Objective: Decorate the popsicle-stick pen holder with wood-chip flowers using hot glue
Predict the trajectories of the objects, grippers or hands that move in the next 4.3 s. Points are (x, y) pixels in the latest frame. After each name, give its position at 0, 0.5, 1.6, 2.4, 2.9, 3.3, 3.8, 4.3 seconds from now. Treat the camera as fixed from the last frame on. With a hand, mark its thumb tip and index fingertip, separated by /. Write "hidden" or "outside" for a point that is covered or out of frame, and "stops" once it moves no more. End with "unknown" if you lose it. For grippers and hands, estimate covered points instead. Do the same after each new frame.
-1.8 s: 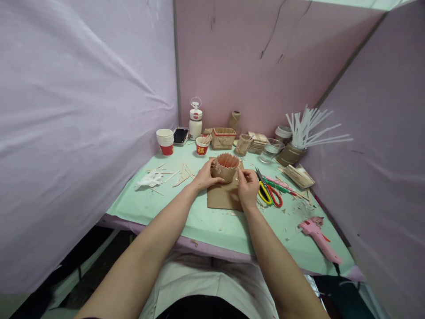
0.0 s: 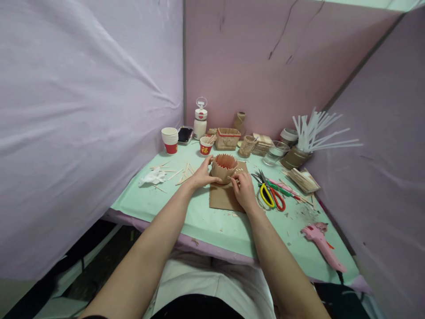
pink hot glue gun: (321, 244) (321, 244) (321, 244) (317, 237) (329, 238) (294, 214) (255, 208) (250, 207)
small wood-chip flower piece: (230, 177) (228, 178) (229, 185) (229, 189) (229, 190) (228, 186) stops
left hand: (223, 181)/(214, 154) (223, 184)/(213, 154) (230, 186)/(230, 187) (229, 190)/(230, 191) (229, 189)/(230, 191) (229, 188)/(229, 188) (229, 185)/(227, 187) (227, 183)/(221, 185)
right hand: (232, 178)/(232, 181) (228, 178)/(227, 180) (232, 187)/(230, 189) (308, 235)/(319, 239) (320, 235)/(326, 242) (297, 220)/(285, 215) (255, 212)/(243, 211) (251, 211)/(239, 211)

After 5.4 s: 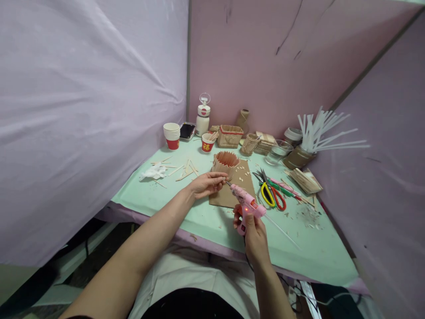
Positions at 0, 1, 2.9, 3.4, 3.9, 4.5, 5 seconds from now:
pink hot glue gun: (248, 205) (247, 206) (313, 220) (318, 233) stops
small wood-chip flower piece: (228, 179) (227, 180) (229, 180) (231, 185) (230, 183) (233, 174) (234, 171)
left hand: (224, 180)/(225, 176) (225, 183)/(226, 179) (228, 184)/(227, 178) (232, 190)/(234, 177) (230, 190)/(233, 177) (220, 170)/(223, 156) (231, 168)/(227, 171)
right hand: (248, 210)/(235, 209) (248, 212)/(235, 212) (301, 226)/(302, 223) (301, 218)/(303, 215) (232, 184)/(231, 188) (236, 175)/(235, 178) (237, 172)/(237, 174)

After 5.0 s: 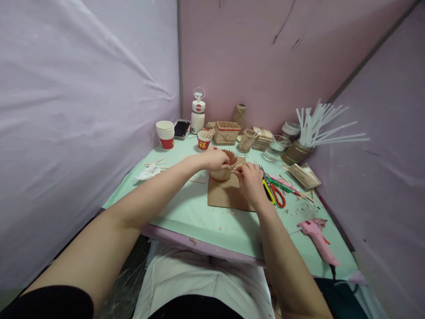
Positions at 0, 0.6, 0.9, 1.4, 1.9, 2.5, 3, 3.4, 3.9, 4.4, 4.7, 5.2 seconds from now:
popsicle-stick pen holder: (222, 168) (223, 165) (223, 162) (223, 160) (223, 160) (223, 160) (222, 160) (222, 161) (223, 161) (223, 161) (222, 162) (223, 169)
small wood-chip flower piece: (232, 170) (232, 159) (233, 153) (232, 152) (232, 150) (232, 150) (231, 153) hidden hidden hidden hidden hidden
left hand: (230, 167)/(225, 170) (232, 156)/(227, 159) (234, 152)/(228, 156) (232, 149)/(227, 153) (232, 148)/(227, 154) (233, 148)/(227, 154) (229, 156)/(227, 154) (230, 157)/(228, 155) (230, 157)/(228, 155) (238, 148)/(225, 153) (237, 152)/(225, 155) (231, 163)/(221, 167)
right hand: (236, 171)/(236, 173) (233, 160)/(233, 163) (237, 154)/(235, 158) (235, 153)/(233, 157) (234, 152)/(233, 156) (234, 151)/(233, 156) (233, 152)/(232, 156) (238, 152)/(236, 152) (238, 161)/(238, 159) (228, 173)/(231, 166) (229, 175)/(231, 167) (235, 187)/(239, 187)

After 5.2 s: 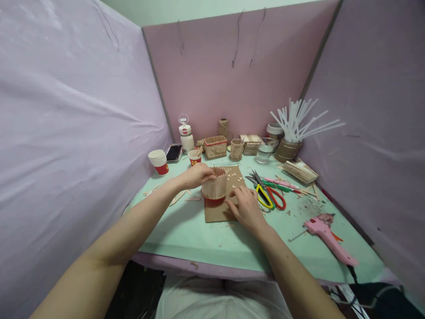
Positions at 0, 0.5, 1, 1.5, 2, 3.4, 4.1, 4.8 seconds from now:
small wood-chip petal: hidden hidden hidden (234, 186) hidden (237, 191) (231, 203) (231, 201)
left hand: (217, 177)/(209, 183) (216, 183)/(214, 188) (216, 188)/(219, 177) (248, 222)/(253, 224) (242, 218)/(248, 221) (235, 205)/(236, 206) (234, 202)/(232, 205) (233, 200)/(231, 204)
right hand: (227, 200)/(231, 199) (281, 214)/(279, 209) (298, 200)/(305, 192) (241, 179)/(240, 183) (234, 185)/(233, 188) (236, 190)/(236, 191) (238, 198)/(235, 199) (228, 176)/(228, 172)

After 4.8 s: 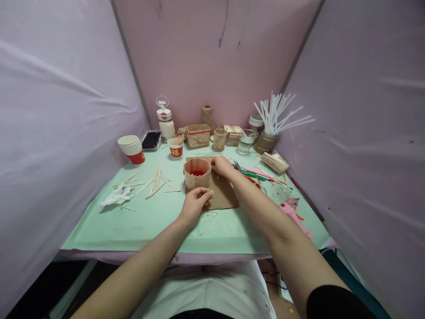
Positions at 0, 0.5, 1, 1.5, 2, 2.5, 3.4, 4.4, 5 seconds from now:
pink hot glue gun: (294, 218) (294, 218) (294, 218) (294, 218) (294, 218) (294, 218) (285, 211) (285, 213) (231, 218)
small wood-chip petal: (212, 191) (211, 191) (210, 192) (211, 192) (211, 193) (211, 192) (205, 197) (201, 196) (201, 198)
left hand: (214, 190)/(212, 194) (213, 190)/(211, 194) (213, 190)/(211, 192) (214, 191)/(213, 193) (215, 192)/(213, 194) (215, 192)/(214, 194) (206, 196)/(204, 197) (202, 196)/(201, 197) (201, 197)/(201, 199)
right hand: (210, 167)/(210, 163) (209, 163)/(211, 161) (214, 191)/(214, 194) (214, 191)/(215, 196) (214, 191)/(215, 195) (214, 192)/(215, 196) (270, 198)/(276, 194) (282, 219)/(275, 213) (236, 223)/(225, 223)

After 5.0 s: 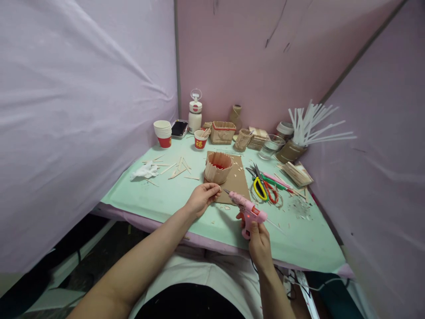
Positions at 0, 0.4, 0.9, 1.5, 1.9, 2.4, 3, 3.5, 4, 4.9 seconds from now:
pink hot glue gun: (250, 212) (248, 211) (248, 211) (248, 211) (247, 212) (294, 218) (299, 230) stops
small wood-chip petal: (233, 192) (233, 192) (233, 192) (233, 192) (233, 192) (233, 192) (233, 193) (229, 188) (225, 189) (224, 189)
right hand: (252, 218)/(239, 217) (250, 218)/(237, 217) (250, 218)/(238, 219) (250, 218)/(238, 220) (249, 219)/(238, 221) (290, 222)/(294, 221) (237, 191)/(235, 194) (227, 186)/(227, 190) stops

